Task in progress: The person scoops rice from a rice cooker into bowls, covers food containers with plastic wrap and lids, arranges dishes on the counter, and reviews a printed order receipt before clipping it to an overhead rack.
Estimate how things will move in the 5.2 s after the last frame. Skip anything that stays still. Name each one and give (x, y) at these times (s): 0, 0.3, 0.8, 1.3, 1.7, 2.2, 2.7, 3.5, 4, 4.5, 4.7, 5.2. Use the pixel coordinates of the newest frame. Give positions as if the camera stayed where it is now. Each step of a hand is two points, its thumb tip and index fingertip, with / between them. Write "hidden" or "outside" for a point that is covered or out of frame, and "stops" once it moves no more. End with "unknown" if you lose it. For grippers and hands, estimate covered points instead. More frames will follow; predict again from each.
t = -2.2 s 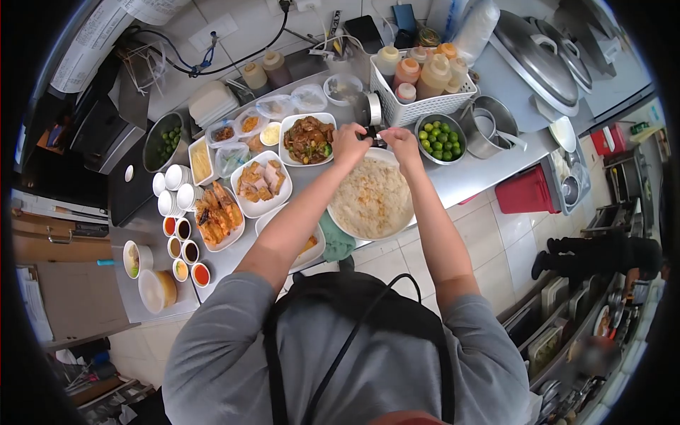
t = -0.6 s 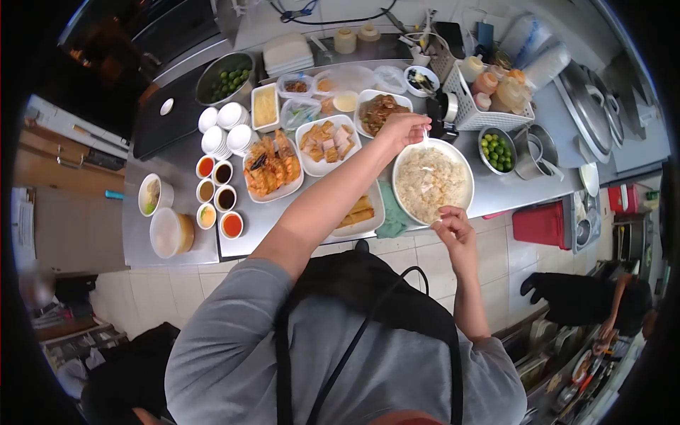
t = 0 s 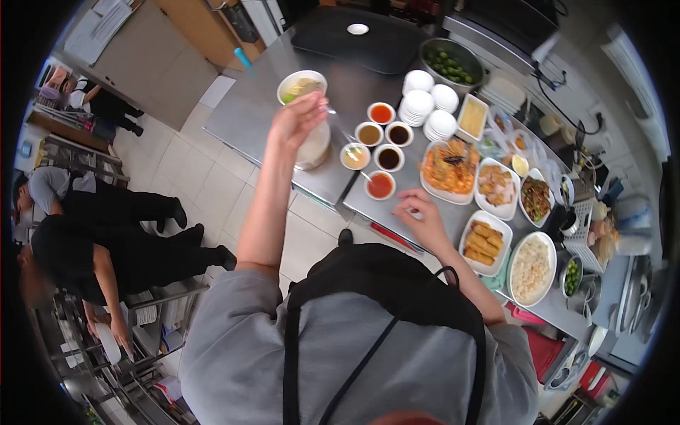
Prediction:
clear round plastic lid: hidden hidden hidden hidden hidden hidden hidden hidden hidden hidden (644, 229) (367, 99)
strip of clear tape: (356, 151) (295, 137) (304, 150) (298, 145) hidden hidden hidden hidden hidden hidden hidden hidden
left hand: (313, 96)/(319, 94) (266, 103)/(270, 102) (294, 125)/(298, 126) (282, 107)/(291, 115) (283, 109)/(282, 122) (261, 98)/(261, 108) (172, 160)/(178, 159) (625, 82)/(622, 69) unknown
right hand: (397, 213)/(400, 212) (318, 171)/(325, 173) (312, 164)/(320, 159) (327, 165)/(336, 163) (627, 151)/(630, 153) unknown

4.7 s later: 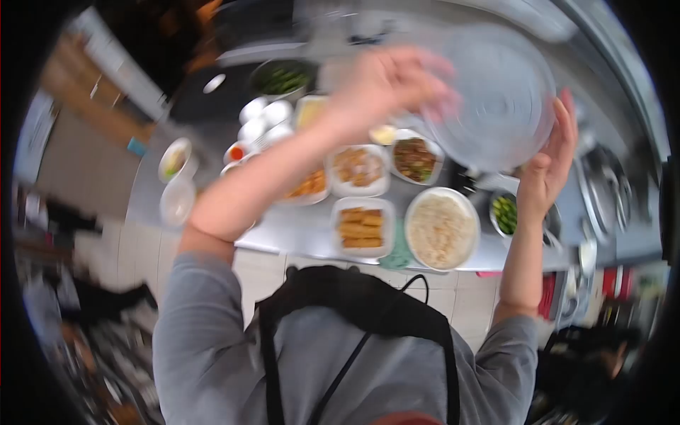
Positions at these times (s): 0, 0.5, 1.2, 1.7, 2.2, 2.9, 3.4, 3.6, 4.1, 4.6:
clear round plastic lid: (491, 98) (201, 152) (172, 151) (177, 157) (182, 157) (179, 157) stops
squeeze bottle of dark sauce: hidden hidden hidden hidden hidden hidden (499, 148) (519, 158) (540, 170) (588, 146)
left hand: (443, 91)/(453, 77) (135, 182)/(142, 177) (158, 150)/(159, 147) (161, 147)/(166, 148) (169, 144)/(175, 151) (169, 147)/(170, 143) (167, 137)/(159, 130) (164, 144)/(156, 139) (155, 168)/(150, 168) (155, 162)/(152, 160)
right hand: (535, 142)/(558, 104) (209, 129)/(211, 128) (176, 138)/(181, 133) (178, 137)/(183, 137) (179, 137)/(186, 143) (180, 141)/(177, 138) (404, 112)/(418, 96) (522, 147)/(534, 139) (538, 168)/(547, 160) (585, 135)/(604, 141)

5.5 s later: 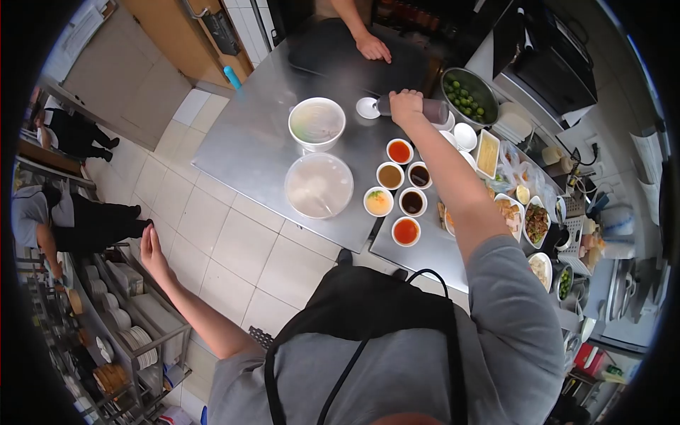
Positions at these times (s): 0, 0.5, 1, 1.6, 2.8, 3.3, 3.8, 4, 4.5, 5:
squeeze bottle of dark sauce: (414, 109) (409, 109) (401, 125) (606, 247) (596, 262) stops
left hand: (153, 231)/(150, 225) (151, 216)/(148, 212) (157, 200)/(155, 194) (276, 133)/(267, 118) (551, 240)/(547, 244) (559, 253)/(560, 251) (563, 249)/(561, 243) (565, 248)/(562, 243) (566, 248)/(563, 243) (560, 248)/(557, 243)
right hand: (397, 103)/(398, 95) (391, 107)/(392, 103) (383, 119)/(406, 104) (597, 237)/(612, 226) (570, 254)/(571, 249) (573, 254)/(576, 248) (572, 247)/(575, 243) stops

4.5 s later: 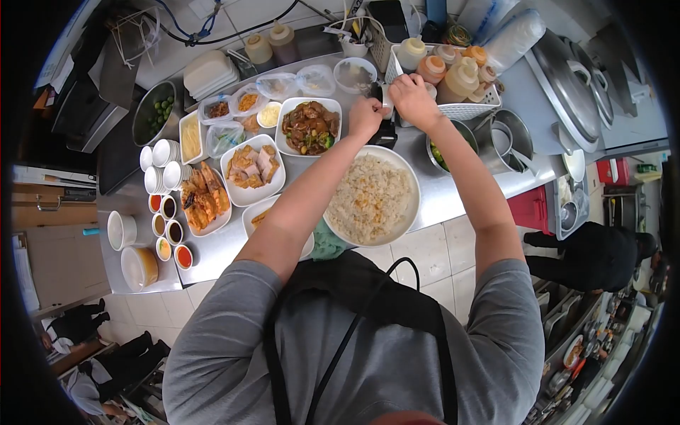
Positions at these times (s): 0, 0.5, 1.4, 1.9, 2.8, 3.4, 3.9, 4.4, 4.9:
strip of clear tape: hidden hidden (389, 133) (403, 185) (400, 194) (391, 204) (227, 187) (100, 242) (122, 229)
left hand: (389, 111)/(379, 109) (386, 117)/(378, 114) (388, 144)/(391, 143) (397, 141)/(392, 151) (388, 167)/(386, 158) (388, 146)/(384, 146) (178, 155)/(179, 135) (82, 244)/(82, 244) (119, 222)/(121, 221)
right hand: (397, 99)/(395, 94) (395, 101)/(390, 95) (396, 120)/(394, 116) (417, 220)/(415, 215) (419, 207)/(413, 211) (406, 250)/(402, 251) (299, 239)/(302, 242) (116, 243)/(123, 236) (124, 239)/(131, 234)

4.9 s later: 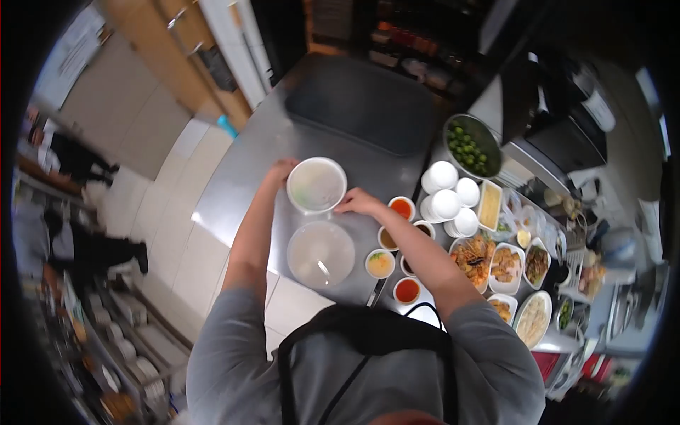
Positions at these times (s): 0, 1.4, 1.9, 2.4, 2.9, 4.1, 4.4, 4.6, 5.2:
printed order receipt: hidden (617, 211) (645, 281) (658, 274) (659, 271) (659, 271) (659, 271) hidden hidden
small printed order slip: hidden (613, 217) (625, 268) (595, 314) (602, 318) (571, 312) (578, 288) (565, 320) outside
small printed order slip: hidden (611, 222) (623, 269) (592, 319) (578, 343) (547, 334) (556, 336) (553, 365) outside
left hand: (303, 169)/(306, 169) (599, 189)/(590, 193) (624, 281)/(629, 257) (586, 330)/(591, 317) (594, 331)/(595, 315) (571, 309)/(576, 296) (577, 289)/(581, 269) (561, 319)/(565, 312) outside
right hand: (333, 210)/(337, 209) (624, 235)/(635, 215) (642, 290)/(649, 285) unknown

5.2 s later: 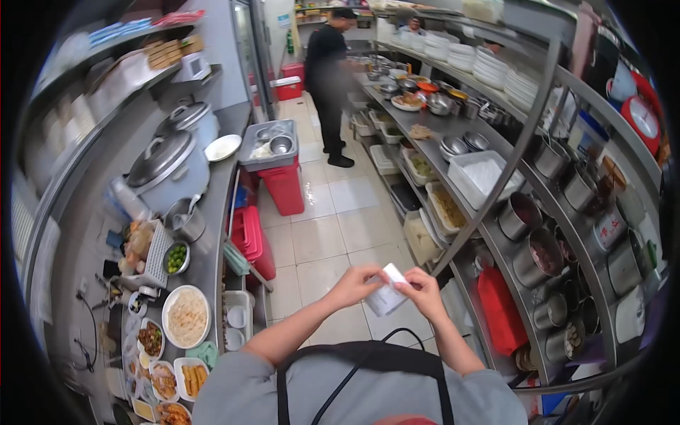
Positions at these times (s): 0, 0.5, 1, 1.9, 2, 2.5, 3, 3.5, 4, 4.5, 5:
small printed order slip: (384, 295) (464, 184) (503, 68) hidden hidden hidden hidden hidden hidden hidden hidden
small printed order slip: (392, 285) (480, 244) (505, 235) (526, 291) (528, 319) outside hidden hidden hidden hidden hidden
left hand: (380, 285)/(387, 280) (453, 177)/(464, 176) (495, 65)/(497, 63) (530, 147)/(538, 137) (545, 233)/(556, 232) outside unknown
right hand: (396, 287)/(399, 286) (487, 242)/(489, 242) (508, 237)/(510, 238) (528, 295)/(528, 296) (525, 325)/(527, 326) outside unknown

